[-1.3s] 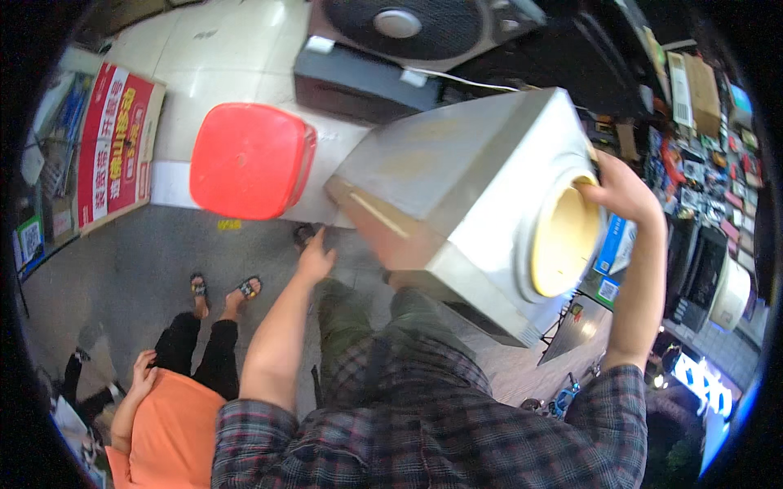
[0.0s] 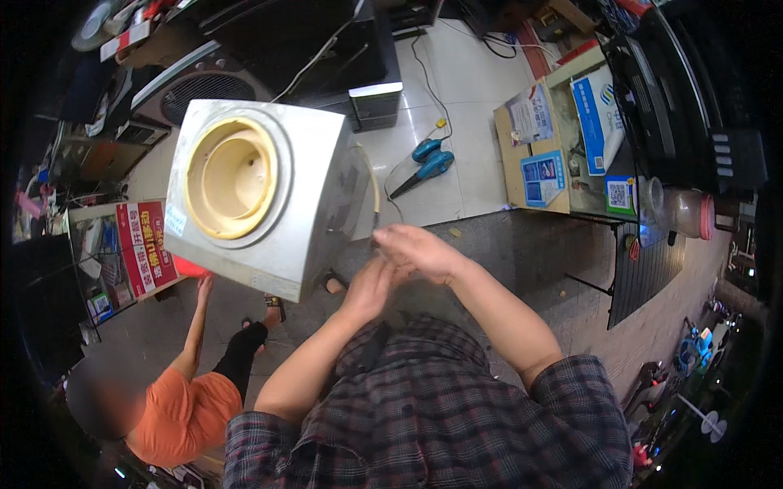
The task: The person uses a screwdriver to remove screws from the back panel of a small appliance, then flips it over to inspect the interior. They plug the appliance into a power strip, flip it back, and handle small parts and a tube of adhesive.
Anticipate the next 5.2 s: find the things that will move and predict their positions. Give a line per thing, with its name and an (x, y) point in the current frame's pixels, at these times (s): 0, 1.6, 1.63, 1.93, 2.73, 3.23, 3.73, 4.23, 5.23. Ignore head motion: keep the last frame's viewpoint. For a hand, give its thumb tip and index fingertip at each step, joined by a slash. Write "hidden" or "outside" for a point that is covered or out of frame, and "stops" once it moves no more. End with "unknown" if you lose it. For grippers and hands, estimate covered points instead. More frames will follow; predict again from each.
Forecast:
silver water dispenser: (272, 196) (263, 196) (264, 196) (235, 215) (160, 245) (162, 227) stops
power cord with yellow plug: (376, 208) (420, 92) (413, 94) (349, 95) (157, 160) (156, 154) (232, 264) (282, 283) (505, 154)
left hand: (394, 265)/(395, 260) (174, 248)/(196, 231) (176, 250)/(197, 232) (179, 282)/(189, 263) (130, 317)/(130, 298) (120, 304)/(127, 283) (299, 290)/(296, 265) (319, 289)/(321, 260) (279, 289)/(296, 283)
right hand: (387, 230)/(387, 245) (385, 115)/(361, 115) (383, 116)/(359, 116) (341, 118)/(321, 123) (160, 154)/(156, 165) (157, 149)/(157, 150) (208, 261)/(207, 273) (281, 279)/(276, 294) (483, 152)/(478, 163)

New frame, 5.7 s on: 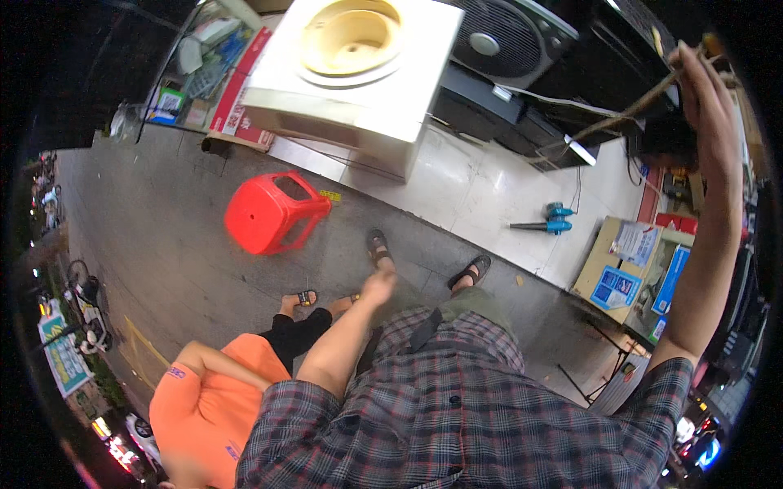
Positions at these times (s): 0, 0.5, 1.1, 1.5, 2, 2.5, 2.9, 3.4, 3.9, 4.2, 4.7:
power cord with yellow plug: (685, 67) outside hidden (175, 52) (192, 91) (195, 44) outside outside outside outside outside
small metal parts: hidden hidden hidden (176, 78) (188, 86) (200, 93) (175, 91) hidden hidden hidden hidden
left hand: (395, 276)/(388, 272) (258, 289)/(262, 289) (246, 278)/(245, 276) (172, 141)/(190, 125) (193, 82)/(202, 67) (194, 86)/(204, 77) (171, 100)/(175, 92) (164, 105)/(168, 89) (168, 116)/(176, 101) (172, 129)/(178, 110) (173, 130)/(181, 112)
right hand: (697, 66)/(681, 44) outside unknown

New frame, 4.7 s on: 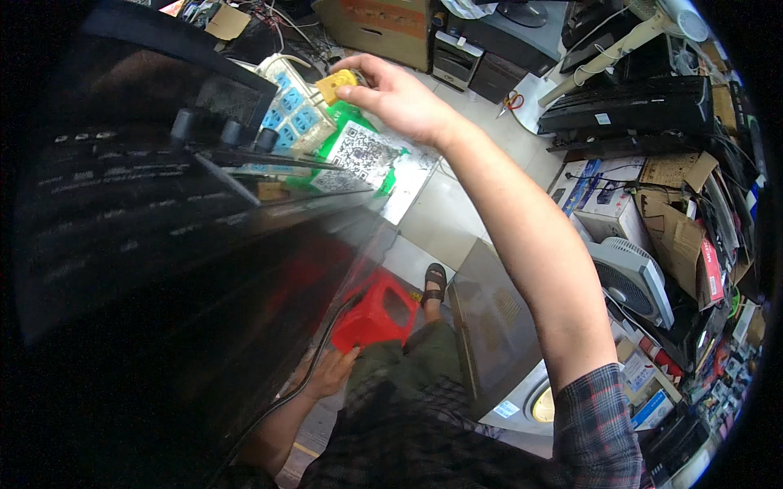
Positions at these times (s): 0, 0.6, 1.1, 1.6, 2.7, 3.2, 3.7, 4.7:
power cord with yellow plug: (336, 86) (314, 98) (295, 103) (303, 94) (456, 77) (303, 110) (278, 131) (451, 227)
left hand: (348, 365)/(356, 349) (347, 367)/(356, 352) (348, 368)/(356, 351) (345, 367)/(356, 350) (346, 367)/(354, 353) (347, 369)/(355, 354) (349, 370)/(353, 353) (344, 344)/(355, 336)
right hand: (339, 94)/(333, 74) (314, 104)/(307, 81) (310, 106)/(310, 96) (312, 100)/(303, 79) (482, 76)/(449, 81) (298, 110)/(304, 89) (301, 121)/(292, 119) (556, 355)/(569, 332)

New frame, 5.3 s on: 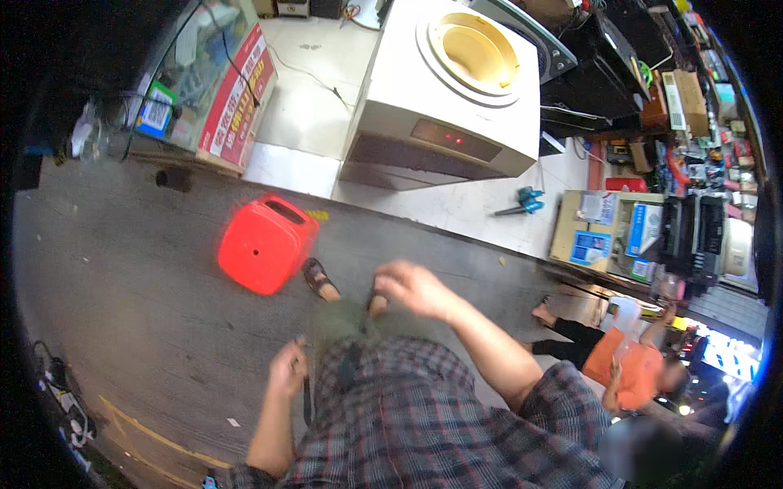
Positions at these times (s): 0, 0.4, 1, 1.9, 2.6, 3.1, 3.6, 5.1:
silver water dispenser: (438, 108) (438, 108) (438, 108) (431, 99) (438, 115) (441, 119) (418, 130) (437, 157)
left hand: (292, 346)/(299, 341) (312, 326)/(315, 337) (318, 319)/(330, 323) (337, 90)/(332, 92) (342, 130)/(322, 124) (351, 180)/(341, 184) (342, 248)/(324, 241) (345, 220)/(337, 224)
right hand: (382, 283)/(380, 273) (438, 298)/(432, 286) (452, 245)/(449, 238) (541, 136)/(534, 127) (556, 135)/(549, 130) (525, 54)/(519, 59) (474, 76)/(456, 57) (557, 90)/(539, 98)

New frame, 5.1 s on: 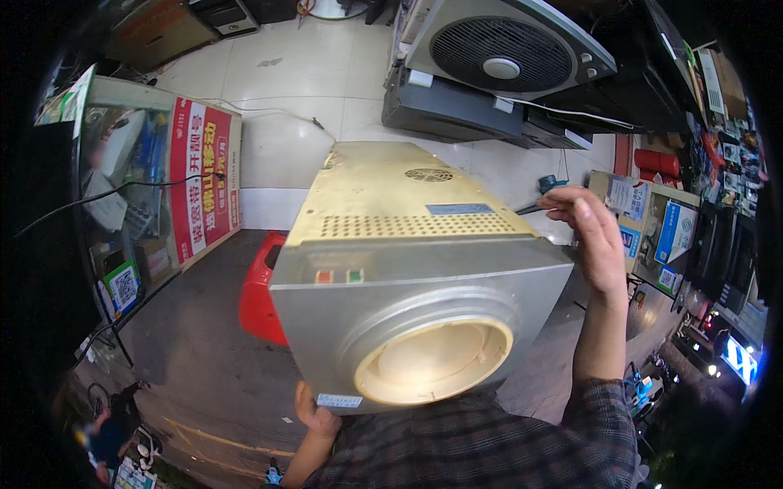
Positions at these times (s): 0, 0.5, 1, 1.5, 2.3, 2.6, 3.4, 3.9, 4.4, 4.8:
silver water dispenser: (416, 269) (400, 283) (402, 295) (401, 294) (396, 278) (387, 267) (370, 170) (414, 157) stops
small metal parts: hidden hidden hidden hidden hidden hidden hidden (318, 371) (332, 409) (346, 414)
left hand: (325, 408)/(324, 375) (307, 409)/(319, 389) (314, 406)/(324, 388) (315, 406)/(325, 387) (321, 415)/(317, 383) (300, 383)/(297, 355) (244, 332)/(250, 304) (285, 361)/(309, 351) (307, 403)/(324, 392) (335, 403)/(340, 392)
right hand: (582, 201)/(553, 197) (440, 142)/(427, 160) (418, 159)/(407, 183) (415, 164)/(409, 185) (498, 214)/(491, 205) (548, 258)/(524, 239) (477, 278)/(463, 279) (487, 334)/(491, 333) (357, 429)/(355, 415) (346, 425)/(343, 413)

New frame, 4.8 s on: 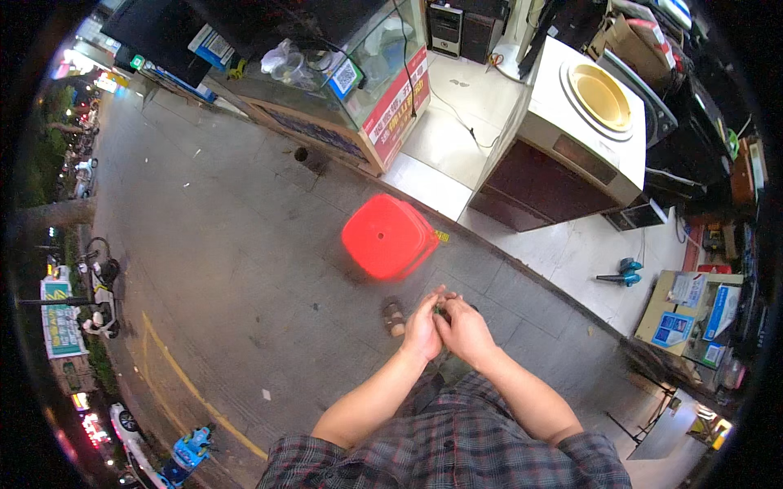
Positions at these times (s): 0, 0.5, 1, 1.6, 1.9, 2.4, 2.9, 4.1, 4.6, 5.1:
small metal parts: (439, 312) (364, 307) (301, 300) (286, 253) (287, 211) (265, 162) (271, 207) hidden hidden (276, 244)
left hand: (436, 294)/(446, 289) (343, 293)/(354, 289) (302, 281)/(310, 278) (293, 239)/(302, 238) (289, 195)/(300, 195) (281, 154)/(281, 162) (275, 191)/(276, 199) (276, 222)/(278, 229) (276, 225)/(280, 231) (277, 229)/(281, 233)
right hand: (438, 317)/(442, 304) (329, 317)/(332, 304) (321, 98)/(329, 93) (321, 73)/(324, 70) (312, 117)/(314, 111) (262, 156)/(261, 146) (281, 49)/(288, 48) (318, 42)/(325, 40) stops

